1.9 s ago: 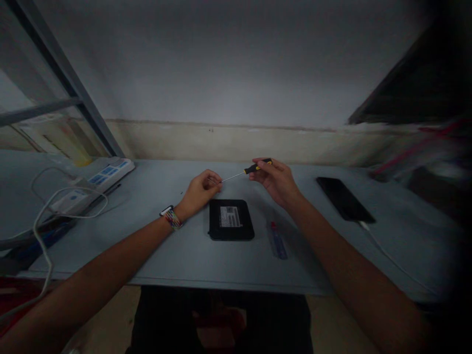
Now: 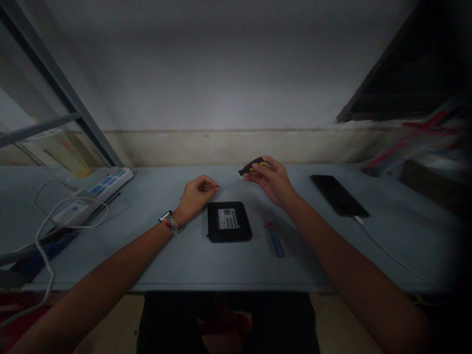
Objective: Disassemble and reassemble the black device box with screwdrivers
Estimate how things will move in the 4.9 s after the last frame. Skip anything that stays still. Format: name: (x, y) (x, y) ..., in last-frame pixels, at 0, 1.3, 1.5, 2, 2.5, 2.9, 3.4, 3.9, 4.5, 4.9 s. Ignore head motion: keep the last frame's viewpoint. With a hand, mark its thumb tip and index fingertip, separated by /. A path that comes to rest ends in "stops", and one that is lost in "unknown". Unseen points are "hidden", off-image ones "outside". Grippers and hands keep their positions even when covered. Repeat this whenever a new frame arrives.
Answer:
black and yellow screwdriver: (244, 170) (244, 171) (250, 171) (252, 193) (247, 197) (248, 198) (247, 200) (247, 203) (247, 204) (248, 206)
tiny black screw: (218, 187) (219, 188) (224, 194) hidden hidden hidden hidden hidden hidden hidden
left hand: (218, 189)/(215, 187) (219, 189)/(217, 185) (214, 187)/(216, 187) (233, 216)/(235, 213) (233, 223)/(236, 214) stops
right hand: (251, 164)/(256, 164) (255, 164)/(255, 161) (261, 161)/(259, 157) (257, 173)/(249, 169) (249, 183)/(243, 175) (252, 183)/(243, 174) (251, 185)/(242, 177) (249, 189)/(239, 181) (253, 192)/(242, 184) (255, 195)/(243, 187)

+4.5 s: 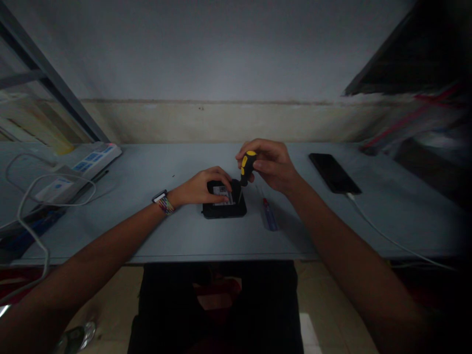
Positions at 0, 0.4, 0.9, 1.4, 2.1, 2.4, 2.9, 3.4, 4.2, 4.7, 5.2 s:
left hand: (228, 201)/(232, 192) (228, 201)/(232, 192) (229, 200)/(231, 192) (228, 200)/(232, 191) (231, 223)/(241, 193) (230, 221)/(240, 192) stops
right hand: (251, 165)/(240, 157) (254, 167)/(241, 160) (257, 171)/(243, 165) (255, 180)/(243, 170) (255, 176)/(253, 165) (255, 166)/(245, 163) (253, 165)/(247, 162) (252, 166)/(249, 165) (259, 158)/(247, 158) (255, 169)/(244, 157) (253, 165)/(247, 161)

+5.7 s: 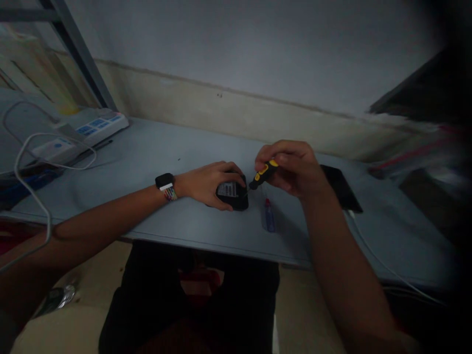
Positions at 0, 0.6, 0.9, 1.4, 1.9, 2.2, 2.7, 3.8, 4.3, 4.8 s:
right hand: (275, 157)/(264, 157) (269, 161)/(266, 158) (268, 164)/(275, 159) (264, 164)/(276, 159) (270, 163)/(272, 163) (271, 164)/(268, 160) (265, 164)/(276, 161) (260, 168)/(274, 165) (264, 172)/(271, 164) (266, 166)/(268, 164)

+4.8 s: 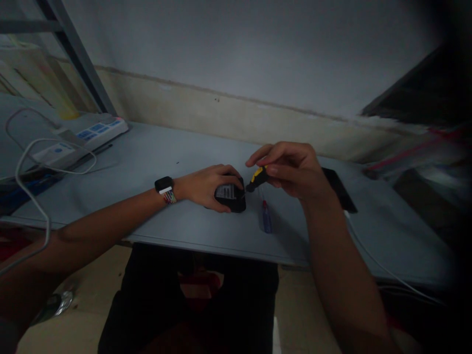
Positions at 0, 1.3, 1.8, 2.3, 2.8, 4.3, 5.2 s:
black and yellow screwdriver: (254, 183) (269, 145) (211, 163) (203, 161) (212, 155) (255, 148) (251, 152)
tiny black screw: (178, 162) (178, 162) (178, 162) (176, 163) (180, 154) (223, 143) (218, 152)
left hand: (229, 212)/(244, 190) (232, 211)/(246, 190) (237, 208)/(246, 197) (237, 207)/(246, 198) (236, 203)/(245, 192) (219, 157)/(219, 156) (217, 152)/(215, 156)
right hand: (262, 169)/(264, 168) (281, 134)/(276, 130) (214, 165)/(214, 158) (207, 164)/(205, 157) (216, 157)/(216, 149) (265, 147)/(263, 145) (259, 150)/(258, 147)

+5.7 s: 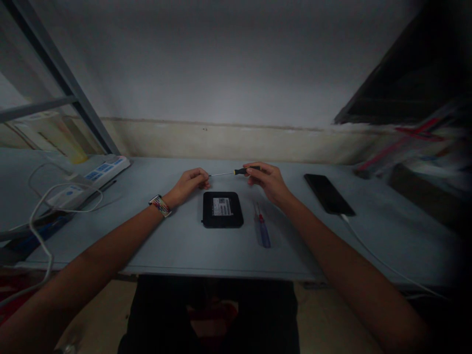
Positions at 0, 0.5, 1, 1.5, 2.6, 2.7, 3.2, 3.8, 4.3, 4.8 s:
right hand: (245, 169)/(244, 167) (247, 169)/(245, 166) (247, 172)/(245, 165) (247, 171)/(252, 163) (253, 164)/(257, 166) (252, 164)/(257, 166) (253, 164)/(258, 165) (252, 164)/(256, 165) (252, 165)/(256, 166) (254, 161)/(258, 163)

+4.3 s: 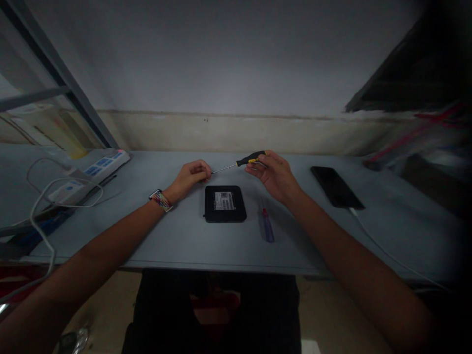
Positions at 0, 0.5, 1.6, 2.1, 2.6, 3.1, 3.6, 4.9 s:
black and yellow screwdriver: (242, 161) (244, 161) (215, 180) (213, 184) (211, 189) (214, 190) (213, 190) (211, 192)
left hand: (211, 174)/(209, 173) (207, 170)/(210, 171) (214, 208)/(227, 199) (214, 208)/(228, 197) (214, 208)/(224, 199) (214, 209)/(227, 199) stops
right hand: (256, 157)/(260, 158) (258, 152)/(263, 155) (216, 170)/(215, 159) (212, 176)/(213, 165) (209, 184)/(211, 172) (219, 178)/(209, 170) (213, 178)/(214, 171) (213, 177)/(218, 177)

